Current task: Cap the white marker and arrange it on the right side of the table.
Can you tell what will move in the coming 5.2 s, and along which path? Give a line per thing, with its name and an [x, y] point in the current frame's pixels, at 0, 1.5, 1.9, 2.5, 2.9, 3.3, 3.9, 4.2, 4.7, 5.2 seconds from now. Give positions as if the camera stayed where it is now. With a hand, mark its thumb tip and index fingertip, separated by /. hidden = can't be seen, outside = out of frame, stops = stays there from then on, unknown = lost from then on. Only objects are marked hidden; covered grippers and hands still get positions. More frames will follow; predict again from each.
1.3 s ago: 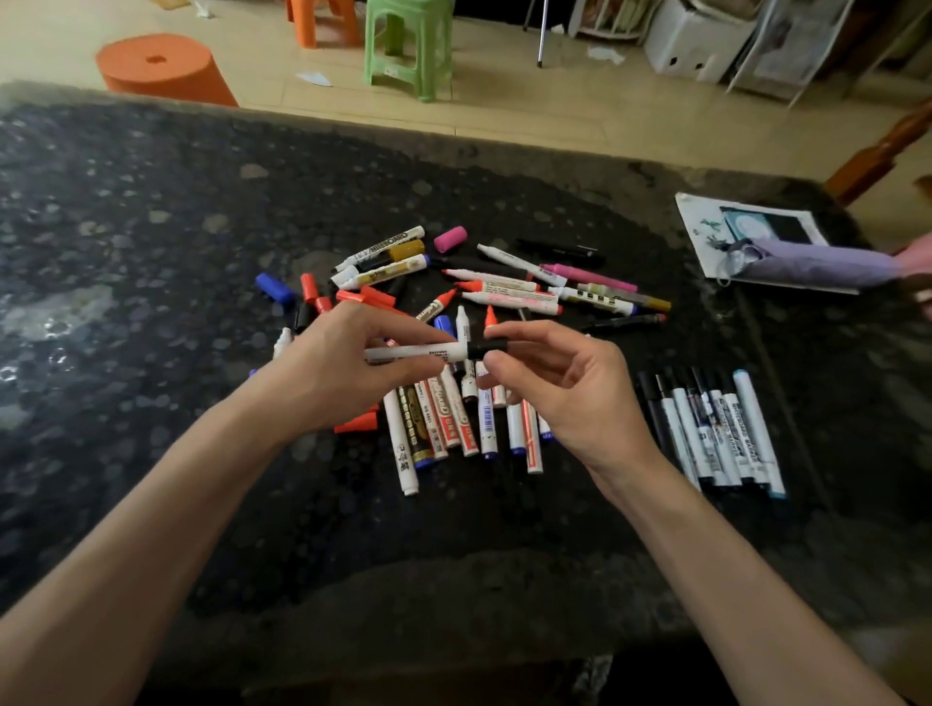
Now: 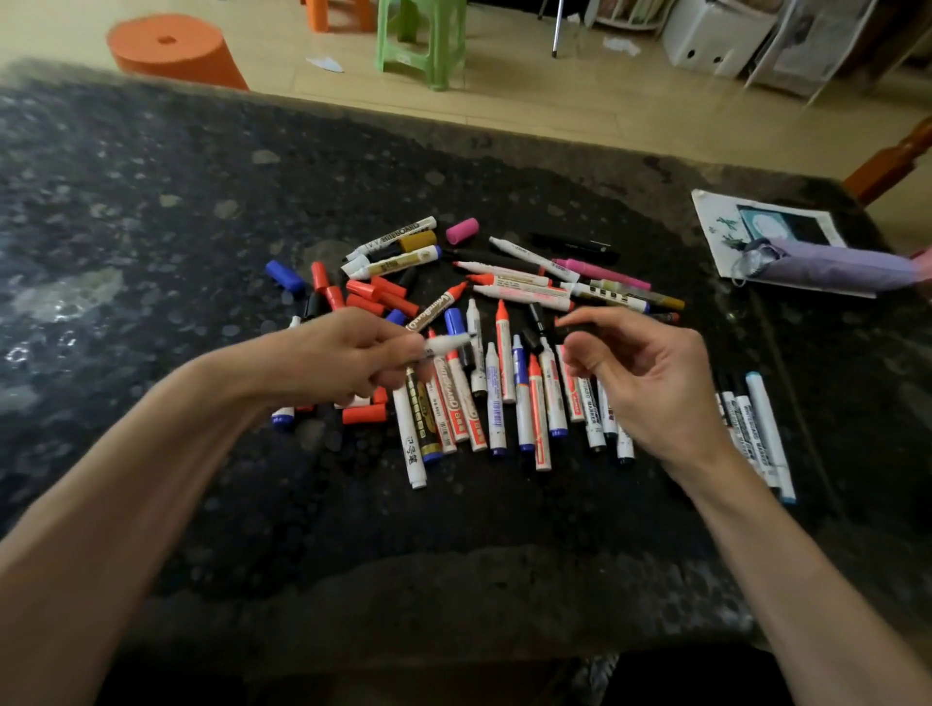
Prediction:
white marker: [422, 351] [402, 339] [430, 349] [433, 342] [355, 312] [344, 347] [429, 310] [458, 315] [467, 351] [476, 351]
black marker cap: [571, 332] [502, 380] stops
black marker cap: hidden [477, 331] [490, 347] [531, 328] [517, 377] hidden hidden hidden [531, 387] [531, 387]
black marker cap: hidden hidden hidden hidden hidden hidden [478, 346] [513, 336] [535, 335] [529, 343]
left hand: [428, 344]/[428, 390] [424, 338]/[425, 344] [465, 343]/[465, 352] [440, 327]/[436, 379] [375, 336]/[366, 335] [354, 380]/[357, 359] [463, 345]/[464, 347] [455, 319]/[454, 363] [477, 355]/[512, 348] [475, 348]/[496, 351]
right hand: [563, 346]/[555, 329] [488, 341]/[488, 318] [490, 354]/[481, 333] [526, 338]/[517, 315] [520, 384]/[501, 348] [514, 371]/[500, 340] [456, 361]/[459, 325] [517, 341]/[515, 301] [535, 337]/[546, 322] [518, 356]/[512, 331]

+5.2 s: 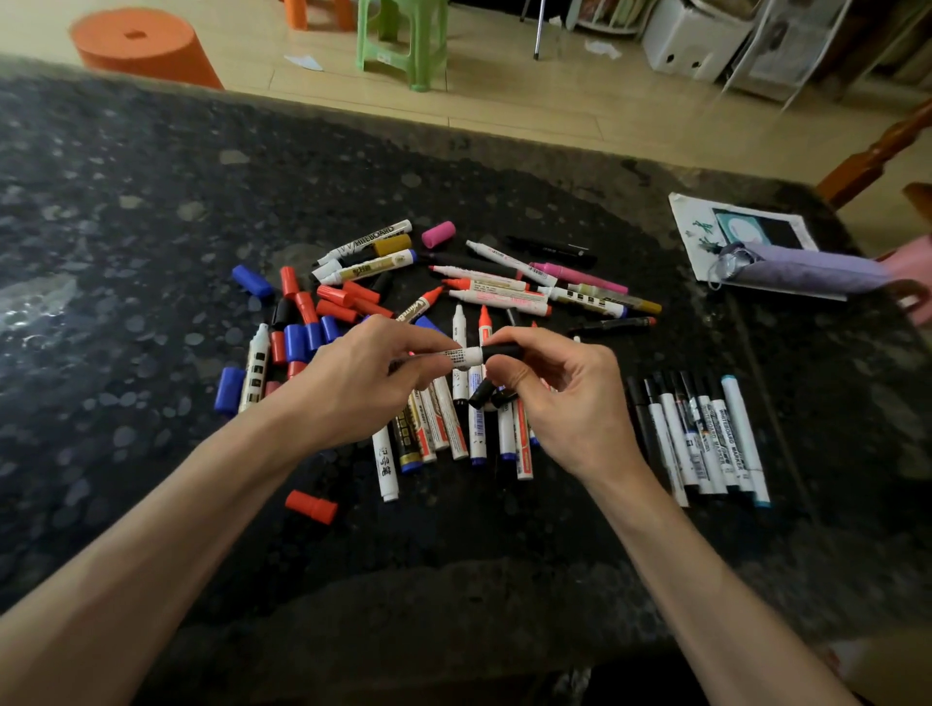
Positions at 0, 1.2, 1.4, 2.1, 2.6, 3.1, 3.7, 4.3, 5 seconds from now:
white marker: [449, 360] [438, 391] [442, 380] [298, 280] [280, 286] [253, 293] [391, 344] [436, 365] [556, 363]
black marker cap: [502, 351] [487, 383] [491, 369] [505, 383] hidden hidden hidden hidden hidden
black marker cap: [375, 282] [375, 282] [375, 282] [375, 282] [375, 282] [383, 277] [488, 337] [496, 363] [620, 316]
left hand: [447, 356]/[470, 359] [444, 381]/[462, 417] [447, 369]/[462, 404] [311, 280]/[322, 310] [310, 283]/[320, 295] [281, 293]/[291, 297] [417, 347]/[432, 340] [458, 367]/[473, 358] [497, 367]/[506, 332]
right hand: [492, 364]/[485, 339] [468, 397]/[464, 371] [479, 385]/[472, 358] [495, 393]/[486, 367] [452, 342]/[450, 316] [390, 287]/[374, 264] [496, 335]/[491, 315] [495, 372]/[496, 343] [605, 330]/[598, 313]

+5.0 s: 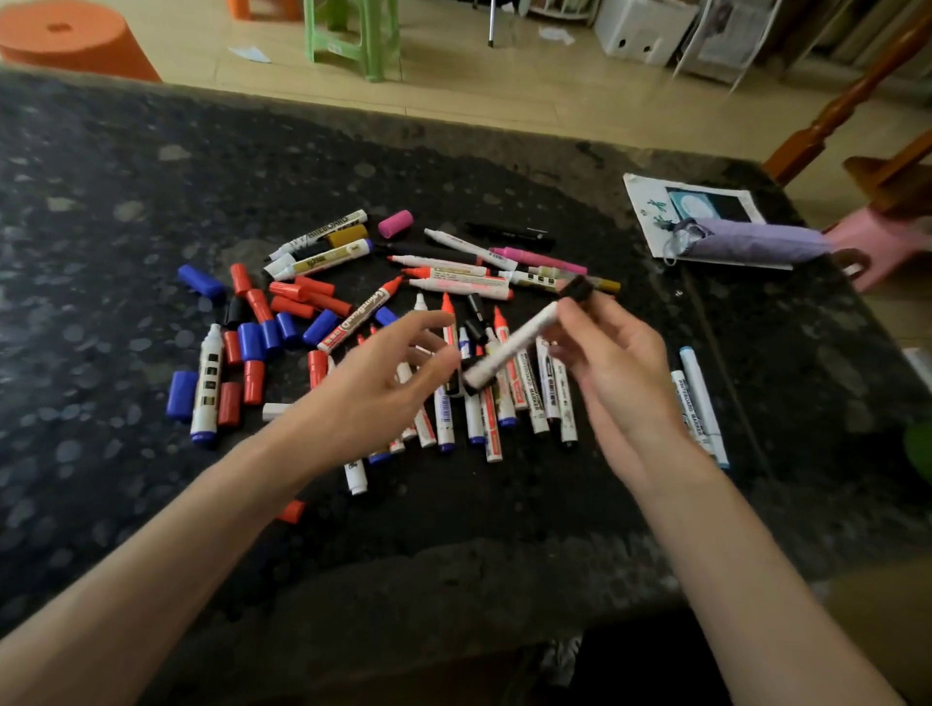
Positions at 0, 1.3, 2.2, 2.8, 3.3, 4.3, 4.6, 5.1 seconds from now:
white marker: [515, 344] [592, 425] stops
white marker: [564, 402] [458, 341] [383, 348] [396, 343] [417, 362] [196, 311] [76, 306] [142, 315]
black marker cap: hidden hidden [461, 334] [461, 339] [464, 353] stops
black marker cap: [574, 293] [579, 365] stops
black marker cap: [233, 311] [233, 311] [233, 311] [233, 311] [233, 311] [232, 307] [232, 306] [283, 280]
left hand: [455, 351]/[464, 316] [458, 378]/[459, 350] [390, 348]/[403, 333] [405, 339]/[423, 341] [411, 359]/[423, 382] [207, 313]/[221, 328] [114, 302]/[125, 304] [180, 316]/[194, 308]
right hand: [562, 308]/[554, 292] [446, 353]/[443, 363] [460, 350]/[468, 324] [457, 349]/[452, 325] [458, 361]/[451, 341] [300, 323]/[295, 291] [218, 313]/[233, 295] [294, 291]/[288, 276]

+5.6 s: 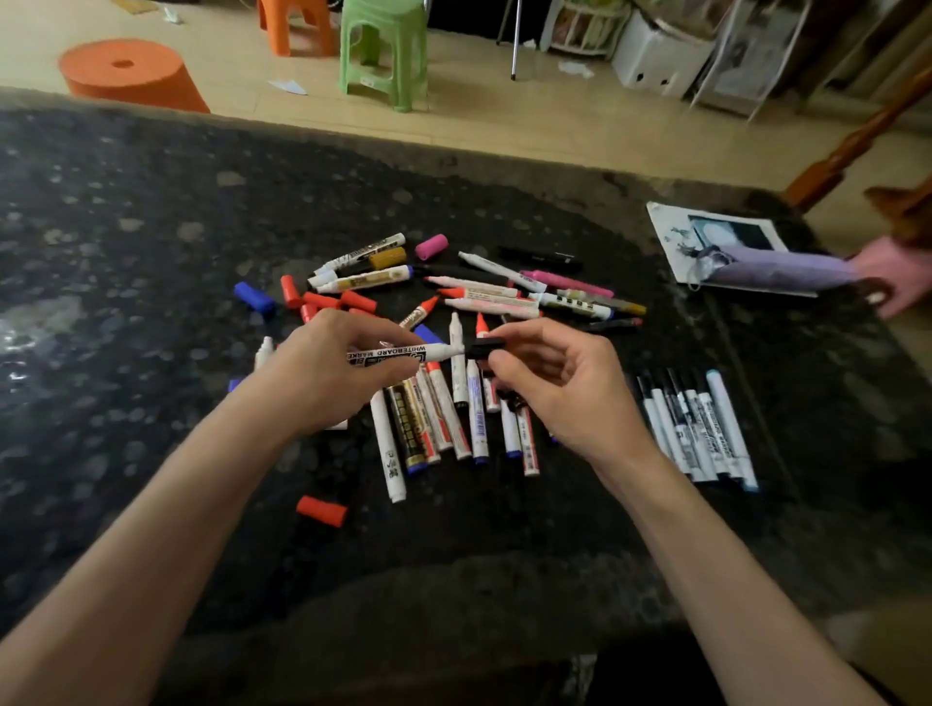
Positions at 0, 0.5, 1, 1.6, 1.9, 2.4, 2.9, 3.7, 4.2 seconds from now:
white marker: [403, 354] [453, 368] [639, 394] [657, 452] stops
white marker: [585, 386] [585, 386] [585, 386] [585, 386] [585, 386] [529, 358] [431, 348] [469, 386] [472, 383]
black marker cap: [519, 400] [519, 400] [519, 400] [519, 400] [519, 400] [519, 400] [515, 401] [542, 377] [544, 376]
black marker cap: [485, 348] [513, 367] [659, 333] [622, 388] hidden hidden hidden hidden hidden
left hand: [421, 356]/[431, 338] [465, 367]/[470, 363] [506, 364]/[511, 344] [491, 365]/[504, 351] [486, 360]/[501, 349] [491, 361]/[499, 370] [447, 345]/[442, 370] [468, 381]/[482, 377] [465, 377]/[482, 374]
right hand: [493, 358]/[488, 335] [505, 380]/[497, 358] [645, 342]/[643, 329] [616, 395]/[634, 401] [589, 394]/[598, 398] [525, 378]/[526, 388] [515, 389]/[534, 370] [542, 387]/[534, 358] [546, 387]/[542, 364]

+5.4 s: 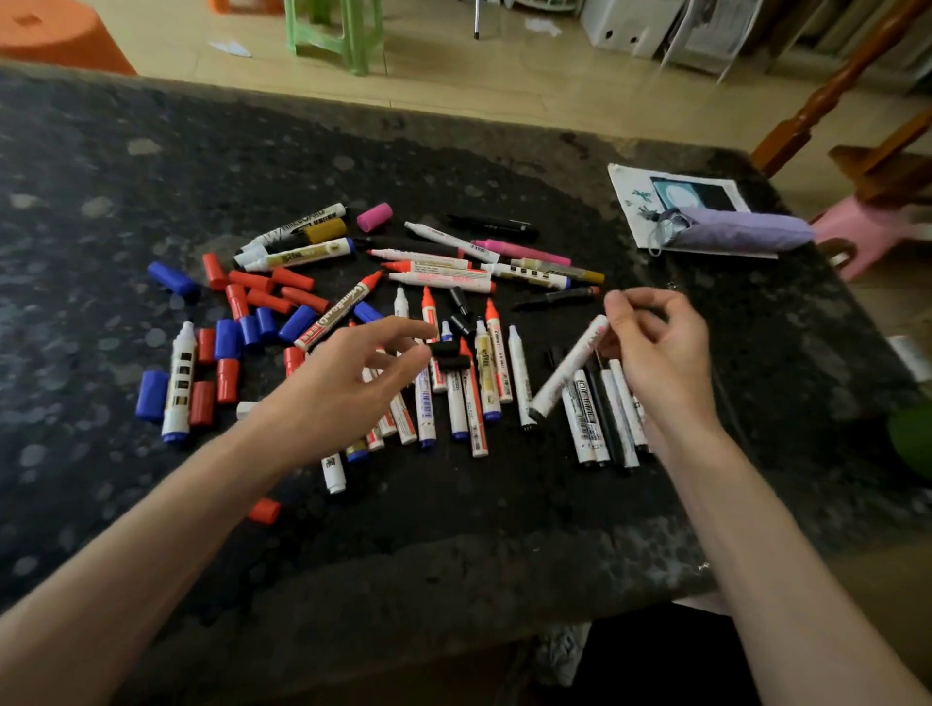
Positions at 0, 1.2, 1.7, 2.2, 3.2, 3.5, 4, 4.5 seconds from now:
white marker: [568, 368] [569, 456] stops
white marker: [520, 377] [520, 377] [411, 344] [389, 346] [399, 350] [406, 346] [414, 362] [334, 319]
black marker cap: [612, 310] hidden hidden hidden hidden hidden hidden [573, 357]
black marker cap: [454, 364] [454, 364] [471, 355] [488, 345] [467, 348] [476, 342] [486, 351] [466, 378]
left hand: [424, 344]/[440, 326] [408, 338]/[429, 327] [414, 358]/[414, 330] [370, 343]/[388, 328] [393, 351]/[410, 335] [412, 352]/[418, 358] [425, 367]/[436, 381] [338, 322]/[337, 346]
right hand: [617, 295]/[621, 294] [516, 366]/[537, 366] [440, 353]/[433, 347] [488, 359]/[492, 338] [477, 356]/[469, 330] [484, 353]/[472, 332] [482, 363]/[474, 343] [462, 382]/[448, 350]

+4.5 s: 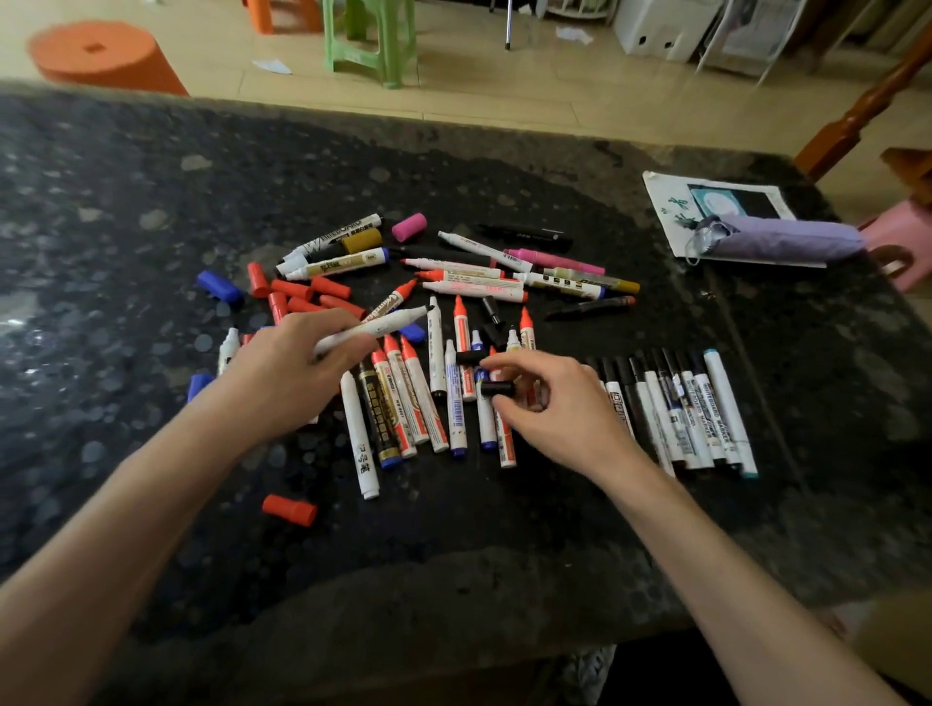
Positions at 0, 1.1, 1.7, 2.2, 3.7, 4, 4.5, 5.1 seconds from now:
white marker: [371, 329] [405, 372] [411, 372] [409, 373] [247, 301] [222, 294] [252, 295] [429, 355]
black marker cap: [470, 357] [483, 339] [466, 357] [461, 360] hidden hidden hidden hidden
black marker cap: [325, 252] [325, 252] [325, 252] [325, 252] [325, 252] [325, 248] [361, 245] [543, 342]
left hand: [375, 332]/[374, 355] [396, 371]/[408, 368] [411, 365]/[425, 365] [406, 363]/[417, 374] [241, 298]/[254, 302] [211, 288]/[220, 288] [244, 288]/[253, 287] [439, 355]/[448, 344]
right hand: [495, 392]/[480, 360] [480, 350]/[460, 329] [465, 373]/[452, 347] [459, 370]/[446, 352] [338, 247]/[334, 229] [317, 237]/[311, 228] [342, 255]/[327, 237] [551, 343]/[543, 321]

